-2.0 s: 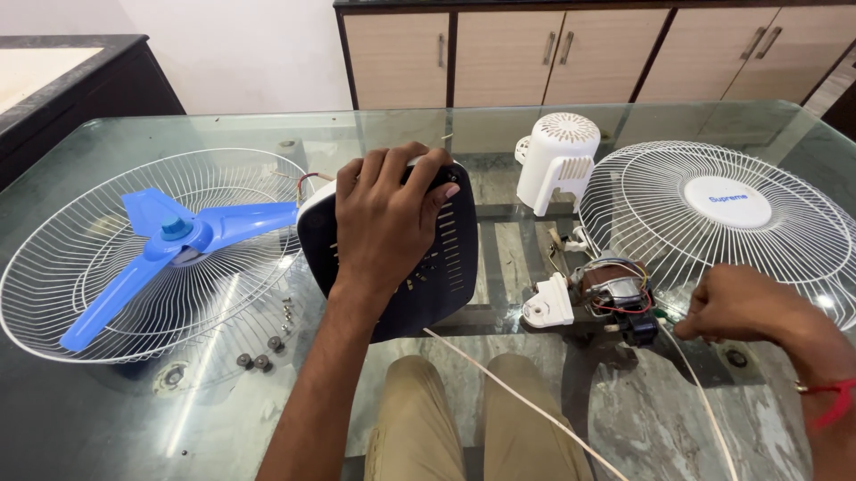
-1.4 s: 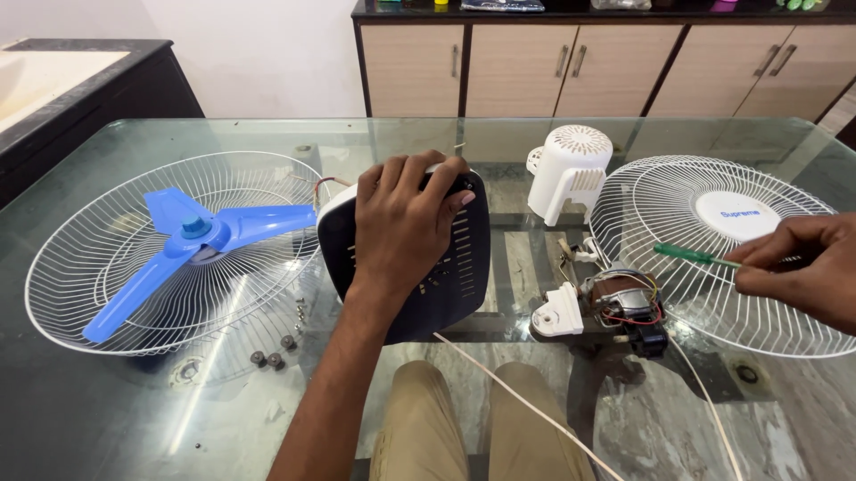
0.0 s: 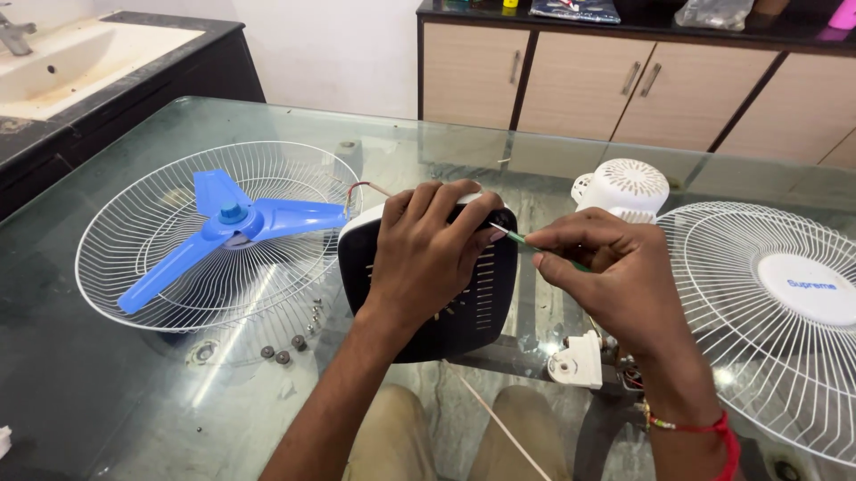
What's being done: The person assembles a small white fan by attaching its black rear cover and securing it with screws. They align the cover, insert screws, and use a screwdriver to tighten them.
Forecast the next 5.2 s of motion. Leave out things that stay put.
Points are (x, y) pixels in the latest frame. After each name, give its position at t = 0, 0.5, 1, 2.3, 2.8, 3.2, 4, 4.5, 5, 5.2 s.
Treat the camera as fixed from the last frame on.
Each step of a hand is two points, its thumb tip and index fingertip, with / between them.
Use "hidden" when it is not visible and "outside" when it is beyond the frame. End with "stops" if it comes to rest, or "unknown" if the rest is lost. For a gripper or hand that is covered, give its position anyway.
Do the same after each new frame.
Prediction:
green-handled screwdriver: (540, 249) (580, 222) (568, 262) (550, 274) (539, 264) (542, 277) stops
right hand: (537, 258)/(534, 235) (552, 221)/(565, 200) (542, 257)/(566, 244) (518, 262)/(563, 261) (529, 271)/(555, 268) (517, 275)/(578, 290) (530, 275)/(583, 291) (530, 277)/(591, 306) (534, 277)/(586, 307) (529, 275)/(584, 306)

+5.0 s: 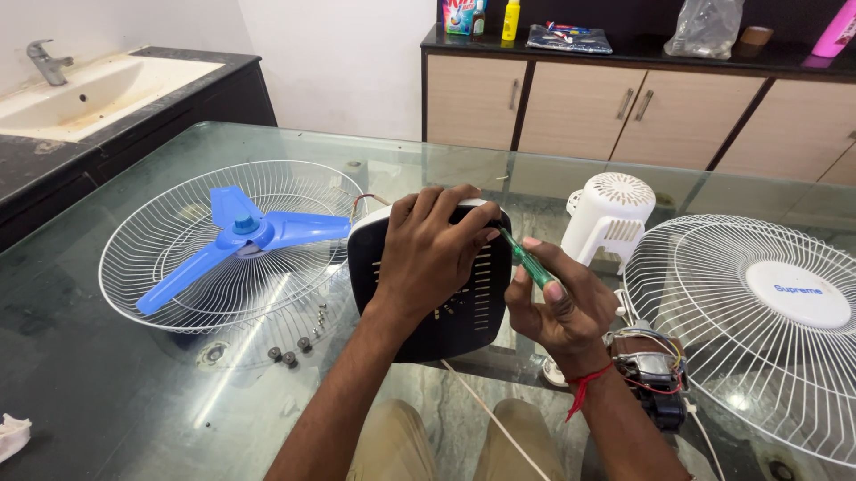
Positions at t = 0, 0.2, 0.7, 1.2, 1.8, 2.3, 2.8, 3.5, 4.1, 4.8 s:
right hand: (519, 269)/(557, 284) (515, 267)/(554, 283) (517, 268)/(556, 281) (514, 267)/(550, 283) (516, 268)/(550, 266) (512, 272)/(538, 282) (515, 271)/(561, 274) (522, 260)/(573, 269) (506, 266)/(531, 268) (509, 265)/(537, 274)

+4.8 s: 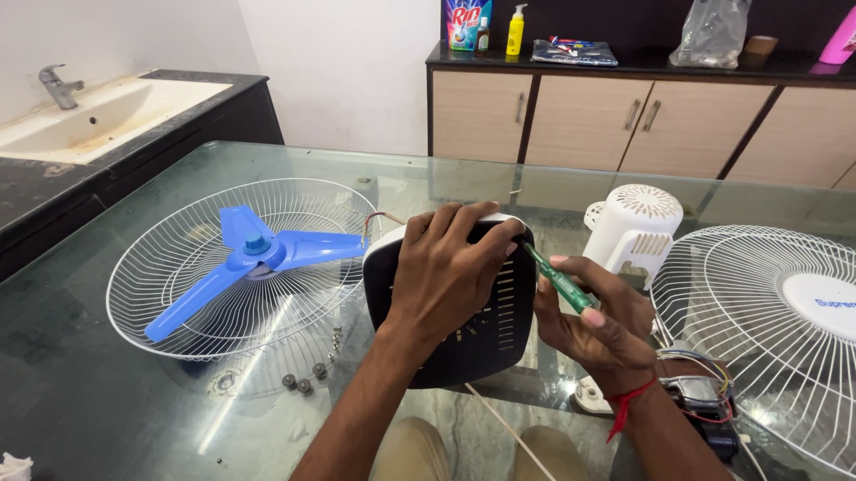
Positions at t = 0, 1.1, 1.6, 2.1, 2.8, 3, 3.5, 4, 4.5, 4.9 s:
green-handled screwdriver: (560, 282) (557, 282) (552, 281) (554, 279) (550, 257) (546, 259) (557, 273) stops
right hand: (540, 284)/(577, 296) (540, 283)/(581, 295) (532, 285)/(571, 299) (533, 280)/(570, 296) (560, 278)/(565, 275) (549, 286)/(554, 273) (534, 277)/(548, 264) (544, 277)/(562, 276) (541, 277)/(558, 272) (532, 271)/(553, 271)

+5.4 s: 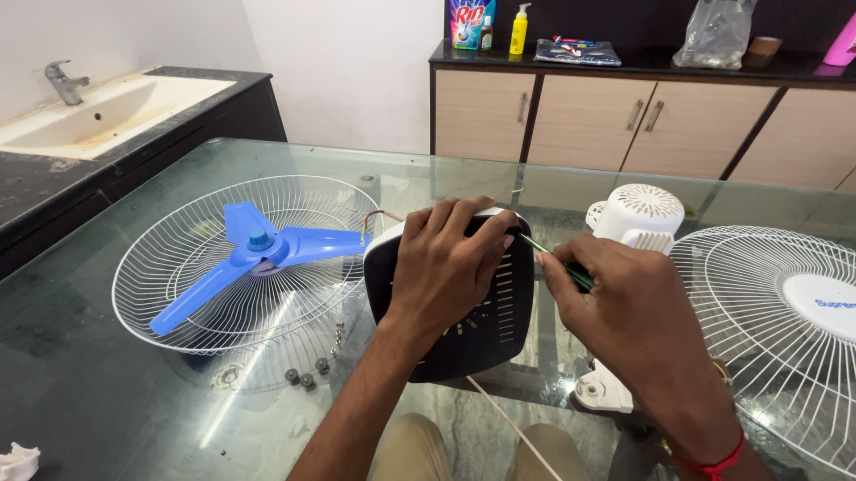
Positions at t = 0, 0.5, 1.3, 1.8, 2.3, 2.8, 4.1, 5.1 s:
green-handled screwdriver: (562, 265) (560, 263) (556, 263) (553, 267) (552, 267) (555, 263) (547, 253) (546, 260)
left hand: (505, 240)/(506, 216) (505, 240)/(506, 216) (511, 239)/(508, 218) (509, 239)/(510, 216) (506, 238)/(507, 213) (508, 236)/(508, 214) (510, 237)/(491, 189) (506, 246)/(485, 201)
right hand: (541, 265)/(560, 267) (540, 266)/(558, 267) (538, 256)/(547, 252) (542, 268)/(557, 261) (536, 270)/(548, 260) (537, 265)/(545, 247) (534, 263)/(541, 245) (529, 255)/(543, 252)

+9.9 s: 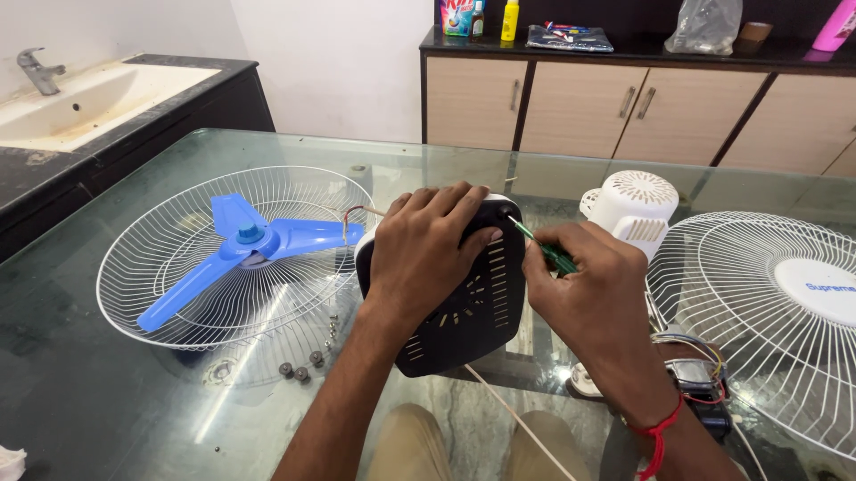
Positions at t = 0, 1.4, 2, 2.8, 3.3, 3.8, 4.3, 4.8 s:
green-handled screwdriver: (548, 251) (544, 247) (540, 238) (593, 231) (547, 265) (536, 282) (538, 284) (532, 289)
white fan base with black cover: (441, 283) (442, 282) (441, 284) (446, 281) (460, 289) stops
left hand: (498, 235)/(478, 191) (499, 236)/(480, 191) (499, 236)/(483, 191) (471, 239)/(458, 185) (374, 209)/(362, 199) (295, 314)/(293, 309) (306, 339)/(307, 333) (332, 302)/(332, 307)
right hand: (529, 245)/(537, 237) (525, 235)/(523, 225) (533, 231)/(530, 240) (565, 244)/(568, 224) (522, 285)/(540, 257) (514, 304)/(535, 279) (512, 308)/(539, 282) (505, 312)/(530, 284)

